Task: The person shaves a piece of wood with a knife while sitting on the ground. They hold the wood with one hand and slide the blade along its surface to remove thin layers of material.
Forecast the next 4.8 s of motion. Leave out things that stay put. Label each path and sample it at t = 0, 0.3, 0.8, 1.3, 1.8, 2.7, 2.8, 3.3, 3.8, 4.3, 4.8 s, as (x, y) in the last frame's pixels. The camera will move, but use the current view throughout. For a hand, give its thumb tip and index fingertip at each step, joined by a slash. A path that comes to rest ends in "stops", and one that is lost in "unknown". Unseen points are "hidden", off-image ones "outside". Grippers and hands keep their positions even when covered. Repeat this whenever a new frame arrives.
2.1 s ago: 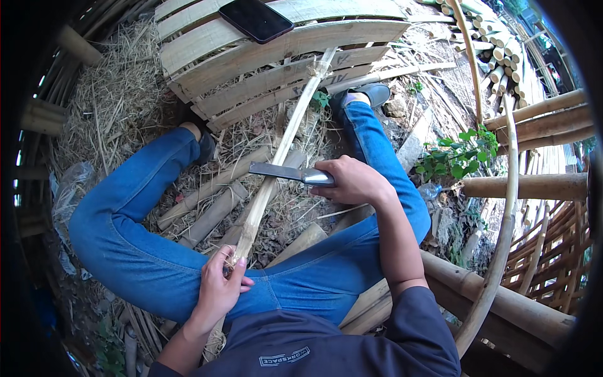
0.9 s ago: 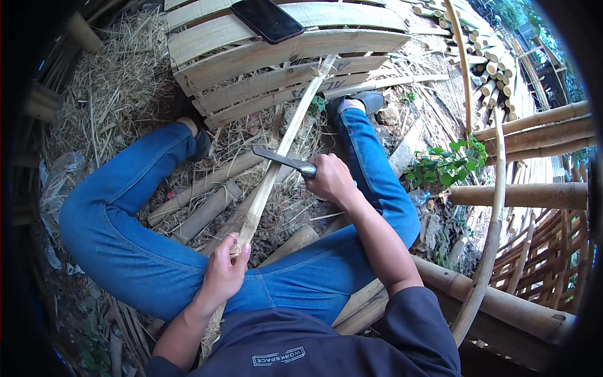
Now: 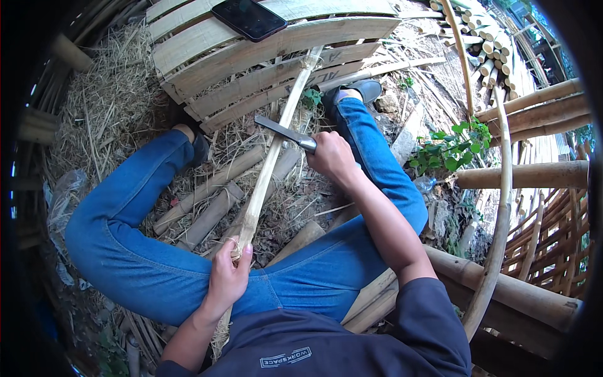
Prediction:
knife with a broad steel blade: (298, 139) (291, 143) (298, 132) (299, 133) (299, 132) (312, 110) (305, 116) (317, 100) (328, 93) stops
left hand: (249, 243)/(247, 239) (245, 243)/(246, 244) (243, 242)/(246, 245) (244, 239)/(246, 239) (243, 237)/(246, 241) (246, 240)/(248, 244) (245, 240)/(247, 243) (245, 241)/(249, 246) (249, 243)/(252, 249) stops
right hand: (313, 152)/(314, 151) (307, 154)/(309, 152) (313, 147)/(313, 145) (315, 147)/(316, 145) (319, 138)/(319, 137) (328, 120)/(328, 120) (327, 122)/(327, 122) (333, 109)/(333, 107) (339, 105)/(339, 103) (341, 101)/(341, 100) (350, 94)/(348, 90)

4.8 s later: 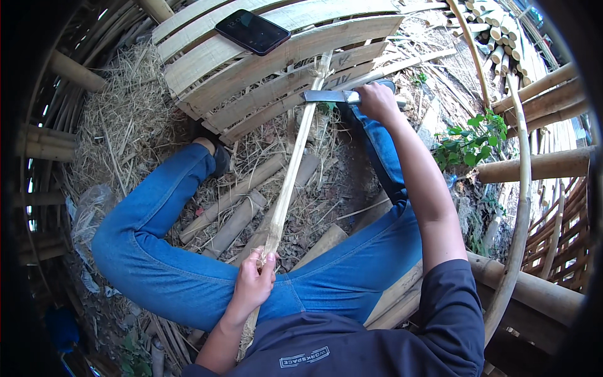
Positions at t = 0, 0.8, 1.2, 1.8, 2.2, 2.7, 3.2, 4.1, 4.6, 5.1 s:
knife with a broad steel blade: (343, 96) (355, 97) (361, 92) (352, 94) (348, 97) (350, 95) (352, 94) (359, 94) (316, 165) (327, 160)
right hand: (365, 96)/(362, 92) (367, 102)/(364, 96) (364, 99)/(365, 94) (362, 106)/(360, 96) (358, 105)/(359, 99) (358, 101)/(358, 99) (360, 100)/(358, 98) (367, 110)/(371, 106) (334, 173)/(335, 164) (340, 164)/(341, 162)

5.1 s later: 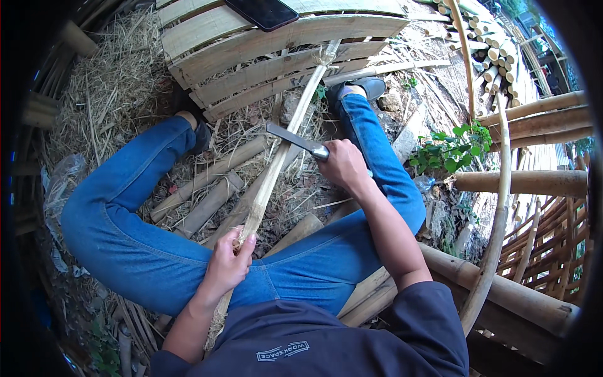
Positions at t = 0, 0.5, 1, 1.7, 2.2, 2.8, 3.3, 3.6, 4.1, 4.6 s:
knife with a broad steel blade: (310, 147) (294, 161) (305, 137) (297, 148) (297, 157) (306, 142) (310, 134) (315, 125) (323, 114) (320, 113)
right hand: (323, 153)/(324, 151) (312, 164)/(313, 164) (314, 150)/(317, 151) (311, 162)/(310, 159) (313, 163)/(313, 161) (317, 152)/(316, 149) (320, 145)/(320, 142) (325, 140)/(326, 138) (331, 134)/(330, 132) (323, 133)/(326, 131)

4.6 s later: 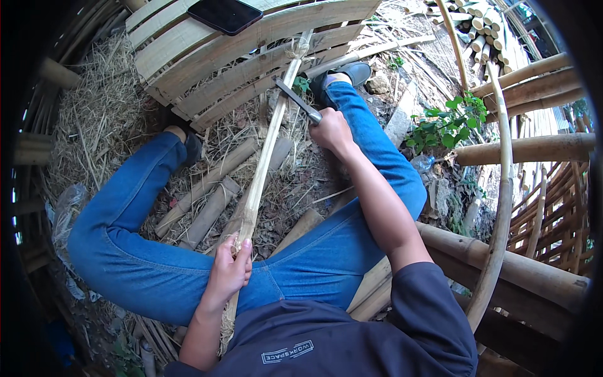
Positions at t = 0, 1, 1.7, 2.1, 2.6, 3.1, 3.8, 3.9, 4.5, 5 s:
knife with a broad steel blade: (306, 107) (304, 106) (312, 86) (316, 88) (309, 91) (311, 90) (315, 116) (315, 125) (300, 190) (300, 196)
long pale bamboo strip: (260, 173) (261, 173) (257, 175) (261, 176) (260, 177) (262, 177) (273, 173) (271, 176) (272, 183) (269, 187)
left hand: (249, 237)/(249, 241) (250, 238)/(250, 239) (246, 238)/(246, 250) (247, 240)/(248, 250) (248, 241)/(250, 250) (250, 239)/(251, 247) (259, 235)/(258, 239) (260, 236)/(259, 236) stops
right hand: (312, 127)/(315, 124) (313, 122)/(315, 121) (328, 101)/(328, 98) (332, 98)/(333, 93) (326, 99)/(328, 92) (329, 98)/(328, 93) (317, 141)/(327, 133) (316, 153)/(333, 150) (297, 199)/(314, 197) (312, 198)/(311, 193)

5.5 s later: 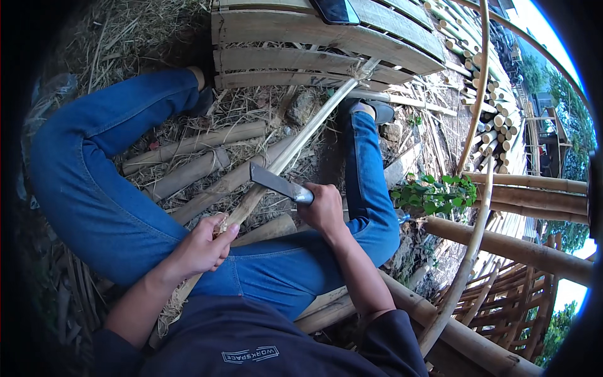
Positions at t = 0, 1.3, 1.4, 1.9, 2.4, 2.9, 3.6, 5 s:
knife with a broad steel blade: (291, 189) (305, 172) (308, 169) (313, 162) (303, 167) (325, 142) (327, 140) (351, 105)
right hand: (303, 195)/(300, 189) (308, 182)/(310, 180) (309, 181)/(310, 180) (316, 181)/(318, 178) (311, 183)/(314, 180) (331, 164)/(333, 162) (335, 152)/(337, 149) (352, 126)/(358, 123)

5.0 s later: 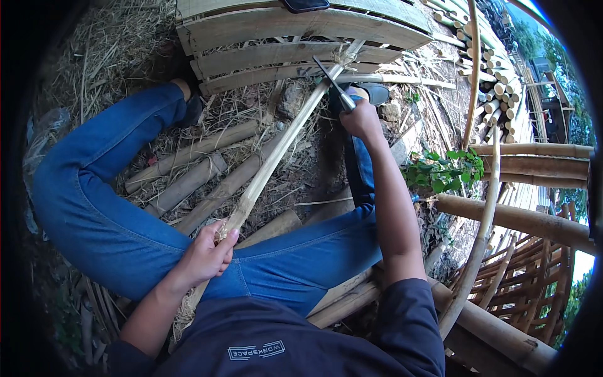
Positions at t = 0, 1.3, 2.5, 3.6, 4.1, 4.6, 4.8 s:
knife with a broad steel blade: (340, 91) (283, 185) (287, 174) (296, 163) (299, 156) (298, 147) (303, 140)
left hand: (238, 228)/(238, 232) (239, 226)/(236, 233) (236, 221)/(232, 236) (236, 221)/(233, 237) (234, 220)/(232, 235) (229, 219)/(227, 235) (228, 220)/(226, 236)
right hand: (344, 112)/(350, 108) (278, 196)/(298, 200) (294, 188)/(296, 190) (298, 178)/(299, 179) (298, 174)/(302, 178) (312, 169)/(312, 165) (318, 160)/(320, 157)

